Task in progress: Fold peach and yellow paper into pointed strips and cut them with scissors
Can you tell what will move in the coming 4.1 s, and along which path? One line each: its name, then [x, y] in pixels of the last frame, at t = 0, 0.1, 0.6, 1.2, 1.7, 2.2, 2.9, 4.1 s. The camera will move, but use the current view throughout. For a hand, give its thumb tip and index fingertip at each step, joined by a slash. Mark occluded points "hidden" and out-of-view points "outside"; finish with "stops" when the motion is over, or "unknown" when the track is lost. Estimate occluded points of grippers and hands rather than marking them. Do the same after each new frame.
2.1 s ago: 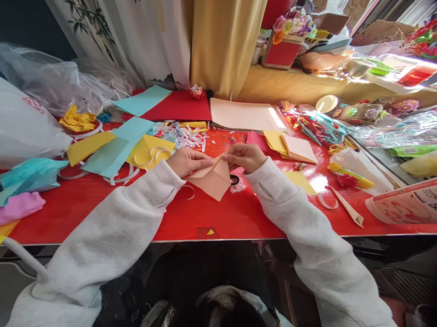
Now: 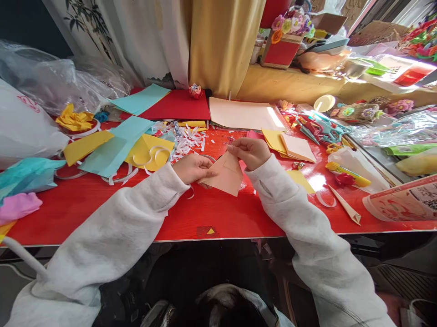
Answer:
peach folded paper: [225, 174] [225, 175] [219, 142] [221, 122] [229, 143] [233, 143] [232, 142] [233, 139]
left hand: [224, 176]/[218, 175] [223, 180]/[216, 177] [210, 148]/[204, 148] [205, 140]/[205, 139] [208, 147]/[209, 139] [211, 157]/[218, 143] [218, 153]/[213, 158] [219, 154]/[212, 161]
right hand: [226, 147]/[228, 151] [223, 149]/[226, 153] [241, 121]/[229, 132] [234, 132]/[224, 143] [216, 149]/[214, 153] [219, 145]/[217, 151] [217, 147]/[217, 156] [216, 150]/[217, 156]

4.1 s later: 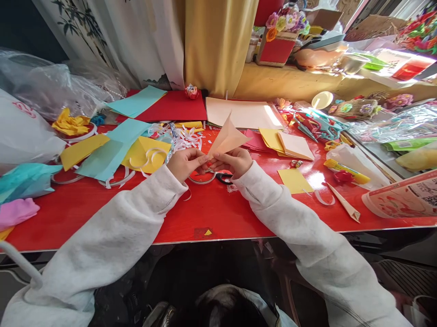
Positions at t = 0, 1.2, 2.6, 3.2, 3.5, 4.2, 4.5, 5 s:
peach folded paper: [227, 140] [203, 141] [200, 140] [204, 147] [199, 176] [214, 169] [214, 163] [219, 151]
left hand: [214, 156]/[208, 162] [210, 154]/[203, 158] [204, 142]/[204, 147] [197, 140]/[195, 141] [208, 155]/[207, 159] [218, 166]/[210, 171] [219, 167]/[213, 169] [207, 176]/[215, 161]
right hand: [211, 152]/[213, 158] [201, 163]/[208, 169] [204, 164]/[210, 169] [222, 142]/[224, 150] [213, 162]/[215, 166] [211, 158]/[224, 164] [209, 162]/[225, 165] [216, 155]/[216, 157]

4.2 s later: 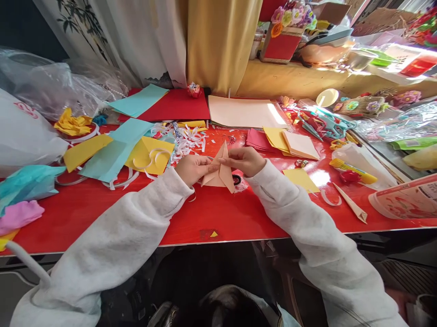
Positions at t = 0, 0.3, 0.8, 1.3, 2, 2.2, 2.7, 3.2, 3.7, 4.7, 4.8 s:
peach folded paper: [221, 171] [220, 164] [226, 152] [225, 154] [222, 155] [222, 154] [223, 151] [223, 153] [223, 156] [218, 160] [215, 153]
left hand: [225, 168]/[216, 172] [225, 168]/[218, 170] [213, 178]/[221, 162] [219, 168]/[218, 168] [217, 160]/[212, 159] [218, 161]/[213, 160] [226, 166]/[215, 165] [230, 170]/[218, 170] [221, 160]/[215, 165] [220, 159]/[209, 159] [216, 155]/[207, 154]
right hand: [218, 159]/[230, 165] [215, 163]/[231, 166] [223, 156]/[222, 157] [221, 161]/[221, 160] [217, 151]/[217, 160] [217, 151]/[217, 163] [220, 151]/[219, 161] [219, 150]/[221, 159] [216, 155]/[223, 162] [223, 147]/[220, 151] [231, 141]/[227, 140]

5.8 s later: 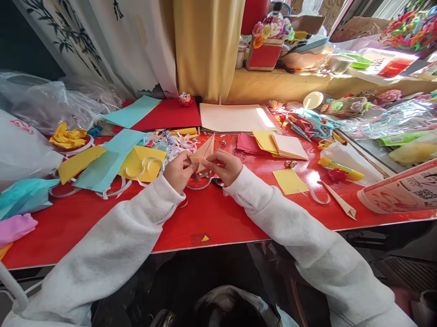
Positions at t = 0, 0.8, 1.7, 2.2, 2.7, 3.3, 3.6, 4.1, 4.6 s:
peach folded paper: [204, 153] [204, 150] [202, 151] [198, 155] [198, 158] [195, 156] [196, 158] [200, 166] [205, 164]
right hand: [202, 163]/[205, 166] [203, 165]/[208, 162] [204, 161]/[205, 164] [203, 160]/[204, 164] [200, 162]/[206, 166] [195, 171]/[204, 173] [197, 167]/[204, 170] [202, 164]/[205, 162] [207, 162]/[204, 156]

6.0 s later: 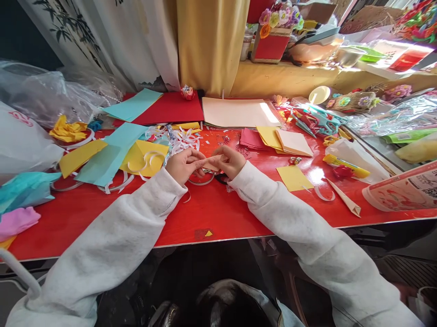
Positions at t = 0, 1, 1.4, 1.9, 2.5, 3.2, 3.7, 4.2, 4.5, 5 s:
peach folded paper: [211, 164] [211, 171] [212, 168] [210, 167] [209, 166] [206, 166] [204, 159] [208, 152] stops
left hand: [211, 161]/[204, 160] [206, 159]/[207, 163] [209, 158]/[204, 163] [203, 151]/[202, 161] [202, 152]/[198, 160] [201, 149]/[197, 157] [201, 150]/[200, 157] [216, 168]/[211, 160] [212, 163]/[208, 161] [210, 159]/[207, 159]
right hand: [206, 160]/[211, 158] [206, 164]/[202, 168] [206, 163]/[206, 165] [209, 163]/[207, 163] [209, 162]/[204, 162] [204, 164]/[199, 160] [207, 159]/[207, 160] [212, 155]/[217, 158] [208, 157]/[210, 158] [209, 157]/[209, 156]

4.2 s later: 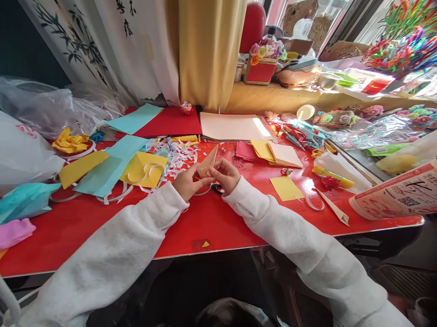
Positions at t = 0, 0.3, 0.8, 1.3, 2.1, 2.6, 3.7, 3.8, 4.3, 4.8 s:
peach folded paper: [207, 163] [206, 164] [208, 164] [208, 166] [204, 168] [208, 173] [208, 178] [206, 179] [204, 180] [201, 179]
left hand: [214, 179]/[210, 171] [210, 174]/[207, 172] [209, 171]/[205, 170] [207, 170]/[206, 170] [204, 175]/[207, 164] [205, 174]/[208, 167] [207, 174]/[203, 171] [207, 175]/[205, 173] [207, 174]/[202, 169] [203, 168]/[197, 162]
right hand: [210, 167]/[215, 170] [207, 169]/[209, 169] [208, 168]/[207, 167] [206, 165]/[210, 168] [215, 171]/[210, 167] [215, 170]/[208, 169] [206, 172]/[204, 182] [206, 176]/[203, 185] [202, 184]/[200, 191] [199, 187]/[201, 193]

